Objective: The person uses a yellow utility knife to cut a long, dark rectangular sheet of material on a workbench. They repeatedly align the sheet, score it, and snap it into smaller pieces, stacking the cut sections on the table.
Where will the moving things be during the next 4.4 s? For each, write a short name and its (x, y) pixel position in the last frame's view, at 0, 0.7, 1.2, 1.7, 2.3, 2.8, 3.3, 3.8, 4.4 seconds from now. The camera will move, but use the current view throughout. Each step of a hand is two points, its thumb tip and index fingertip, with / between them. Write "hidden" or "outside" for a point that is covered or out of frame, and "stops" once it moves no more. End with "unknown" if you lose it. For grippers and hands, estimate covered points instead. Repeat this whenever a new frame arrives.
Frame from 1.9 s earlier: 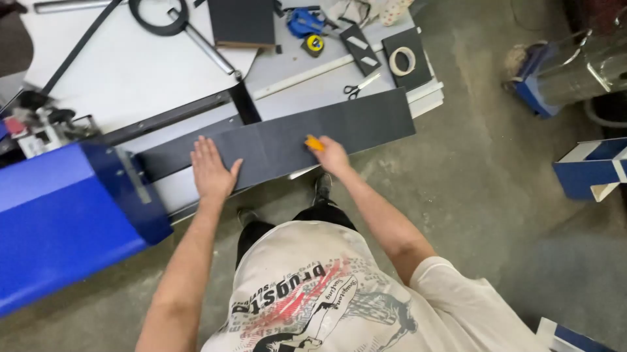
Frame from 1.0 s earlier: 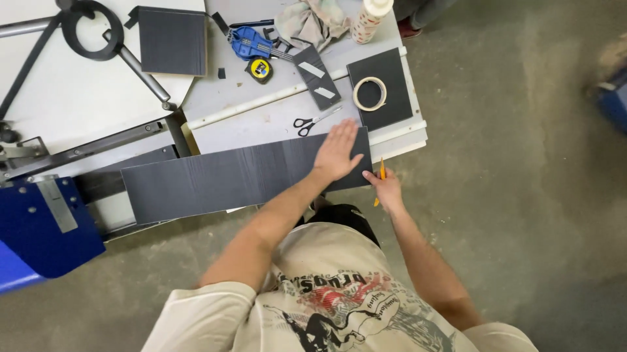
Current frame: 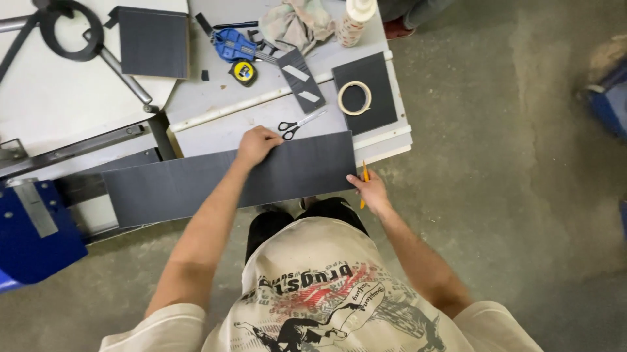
long dark wood-grain panel: (233, 179) (229, 179) (227, 179) (230, 179) (227, 178) (222, 176) (207, 177) (203, 187) (245, 168)
yellow scraper knife: (365, 179) (373, 180) (353, 206) (317, 172) (168, 195) (33, 216) outside outside (84, 192)
left hand: (283, 140)/(280, 138) (319, 134)/(316, 134) (238, 148)/(234, 147) (167, 191)/(129, 187) (171, 196)/(129, 186) (159, 213)/(121, 208) (157, 221)/(125, 213) (138, 228)/(124, 219) (131, 175)/(137, 179)
right hand: (348, 177)/(360, 181) (351, 177)/(362, 183) (354, 197)/(366, 187) (354, 149)/(355, 130) (271, 152)/(262, 137) (172, 161)/(162, 149) (115, 165)/(102, 159) (122, 205)/(111, 200) (250, 122)/(247, 102)

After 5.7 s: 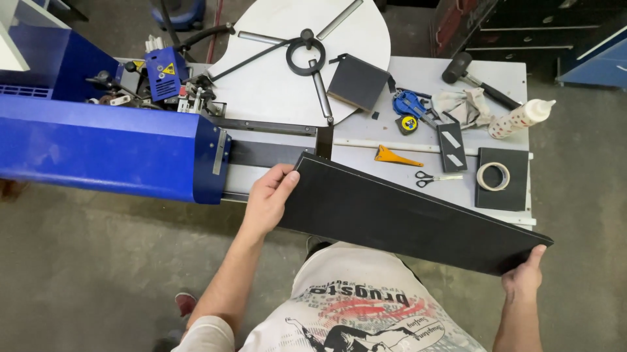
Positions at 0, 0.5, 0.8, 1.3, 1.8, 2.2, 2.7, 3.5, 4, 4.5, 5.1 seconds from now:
long dark wood-grain panel: (404, 220) (404, 222) (398, 218) (397, 219) (393, 216) (383, 221) (364, 189) (336, 194) stops
yellow scraper knife: (393, 156) (393, 156) (393, 156) (393, 156) (393, 156) (393, 156) (393, 156) (393, 156) (392, 154) (445, 247) (450, 252)
left hand: (294, 174)/(300, 178) (295, 180)/(298, 185) (284, 151)/(278, 171) (312, 158)/(255, 127) (256, 133)/(263, 127) (251, 133)/(253, 126) (205, 146)/(243, 110) (261, 171)/(237, 167) (261, 173)/(243, 155) (311, 190)/(279, 157) (311, 192)/(278, 158)
right hand: (543, 246)/(527, 250) (543, 250)/(525, 255) (542, 253)/(527, 256) (544, 264)/(532, 254) (542, 256)/(528, 252) (544, 269)/(494, 248) (486, 248)/(477, 242) (438, 211)/(450, 221) (391, 167)/(391, 154) (436, 255)/(444, 250) (440, 258)/(445, 257)

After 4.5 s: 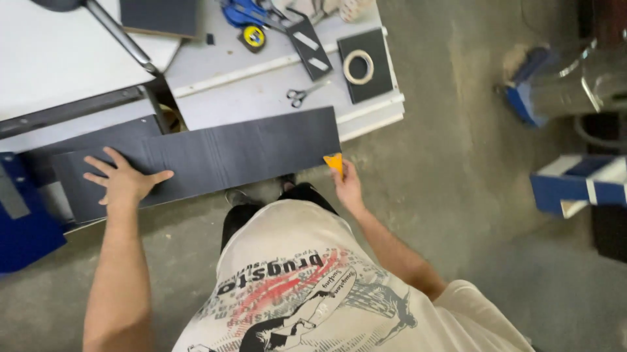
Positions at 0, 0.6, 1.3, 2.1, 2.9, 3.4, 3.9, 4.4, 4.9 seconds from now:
long dark wood-grain panel: (204, 161) (204, 163) (199, 165) (204, 165) (212, 152) (206, 156) (199, 157) (205, 153) (208, 154)
yellow scraper knife: (336, 165) (341, 168) (338, 144) (335, 115) (148, 137) (41, 155) (9, 162) (25, 184) (41, 211)
left hand: (173, 172)/(103, 151) (173, 174)/(103, 152) (174, 174)/(103, 152) (175, 175)/(106, 151) (158, 188)/(106, 177) (168, 188)/(109, 175) (168, 188)/(109, 175) (168, 187)/(110, 173) (149, 175)/(113, 169)
right hand: (334, 169)/(340, 160) (338, 171)/(342, 166) (335, 147)/(340, 144) (336, 121)/(333, 109) (173, 135)/(160, 124) (78, 145)/(64, 138) (56, 144)/(39, 147) (66, 164)/(56, 168) (79, 185)/(71, 194)

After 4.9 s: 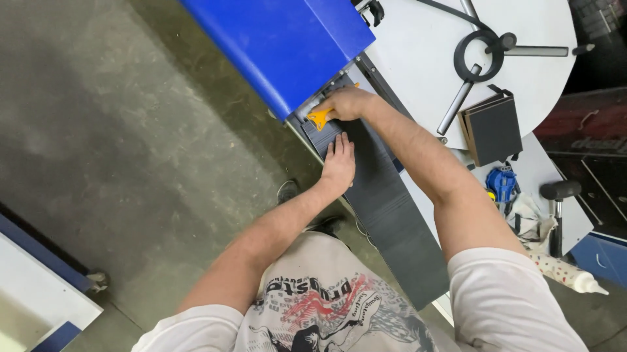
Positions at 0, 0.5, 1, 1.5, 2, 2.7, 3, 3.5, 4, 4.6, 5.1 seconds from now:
long dark wood-grain panel: (384, 203) (383, 204) (377, 191) (377, 191) (367, 177) (383, 193) (388, 198) (389, 203) (383, 197) stops
yellow scraper knife: (321, 117) (319, 119) (354, 170) (385, 218) (391, 212) (437, 313) (438, 311) (424, 302) (396, 259) (353, 192) (327, 157)
left hand: (353, 166)/(352, 141) (350, 179)/(353, 142) (347, 168)/(344, 161) (341, 156)/(332, 157) (342, 72)/(336, 74) (402, 197)/(403, 160) (406, 203)/(412, 164) (407, 197)/(411, 165) (387, 175)/(403, 162) (372, 153)/(395, 153) (370, 150)/(394, 151)
right hand: (326, 117)/(312, 111) (321, 122)/(308, 117) (353, 178)/(352, 159) (372, 222)/(391, 207) (378, 218)/(395, 212) (431, 315)/(440, 301) (432, 313)/(437, 299) (418, 305)/(425, 291) (390, 262)/(397, 247) (346, 194)/(355, 180) (319, 158)/(332, 145)

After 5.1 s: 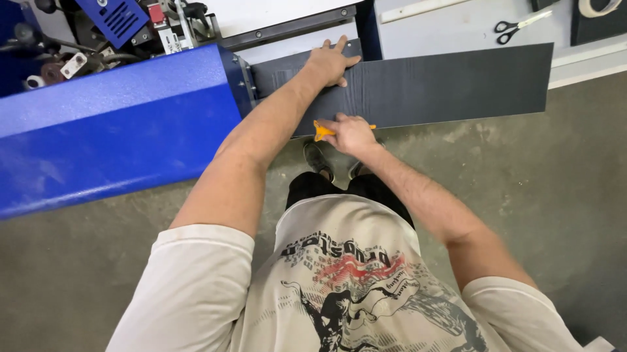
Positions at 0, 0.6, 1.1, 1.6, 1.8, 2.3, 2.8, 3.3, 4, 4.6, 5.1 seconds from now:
long dark wood-grain panel: (404, 93) (407, 93) (406, 94) (406, 93) (405, 93) (405, 94) (406, 91) (413, 95) (416, 89) (439, 90) (432, 93)
yellow scraper knife: (327, 131) (309, 136) (299, 138) (295, 141) (293, 143) (290, 143) (305, 119) (349, 151) (447, 124) (466, 119) (401, 126)
left hand: (344, 85)/(360, 58) (343, 85)/(359, 56) (343, 86)/(360, 57) (342, 86)/(359, 57) (341, 86)/(358, 56) (342, 85)/(358, 57) (344, 79)/(352, 52) (339, 146)/(337, 145) (305, 136)/(284, 116) (297, 138)/(293, 116) (318, 104)/(323, 69)
right hand: (324, 140)/(319, 121) (304, 142)/(305, 122) (295, 144)/(297, 124) (291, 146)/(294, 128) (291, 148)/(293, 127) (287, 150)/(292, 136) (297, 121)/(305, 105) (342, 160)/(352, 140) (439, 107)/(447, 116) (456, 117)/(469, 123) (402, 135)/(394, 117)

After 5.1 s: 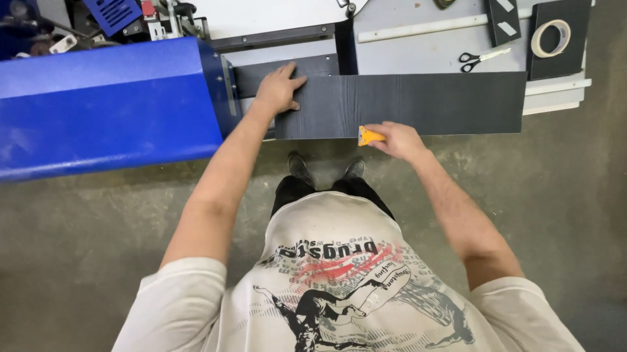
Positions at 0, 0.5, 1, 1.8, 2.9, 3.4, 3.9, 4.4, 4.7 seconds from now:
long dark wood-grain panel: (398, 105) (392, 105) (388, 106) (389, 106) (426, 96) (426, 92) (427, 91) (404, 93) (400, 90)
yellow scraper knife: (372, 136) (310, 137) (288, 139) (281, 117) (514, 131) (526, 105) (516, 73) (381, 71) (317, 73)
left hand: (298, 109)/(305, 77) (294, 106)/(310, 78) (293, 106)/(310, 77) (297, 85)/(310, 82) (331, 99)/(290, 87) (344, 80)/(303, 74) (339, 84)/(305, 73) (293, 109)/(266, 108) (289, 109)/(275, 106)
right hand: (373, 144)/(366, 127) (309, 145)/(304, 127) (285, 145)/(285, 126) (277, 124)/(289, 111) (511, 133)/(524, 127) (525, 107)/(532, 96) (517, 78)/(510, 63) (382, 77)/(367, 65) (318, 78)/(305, 69)

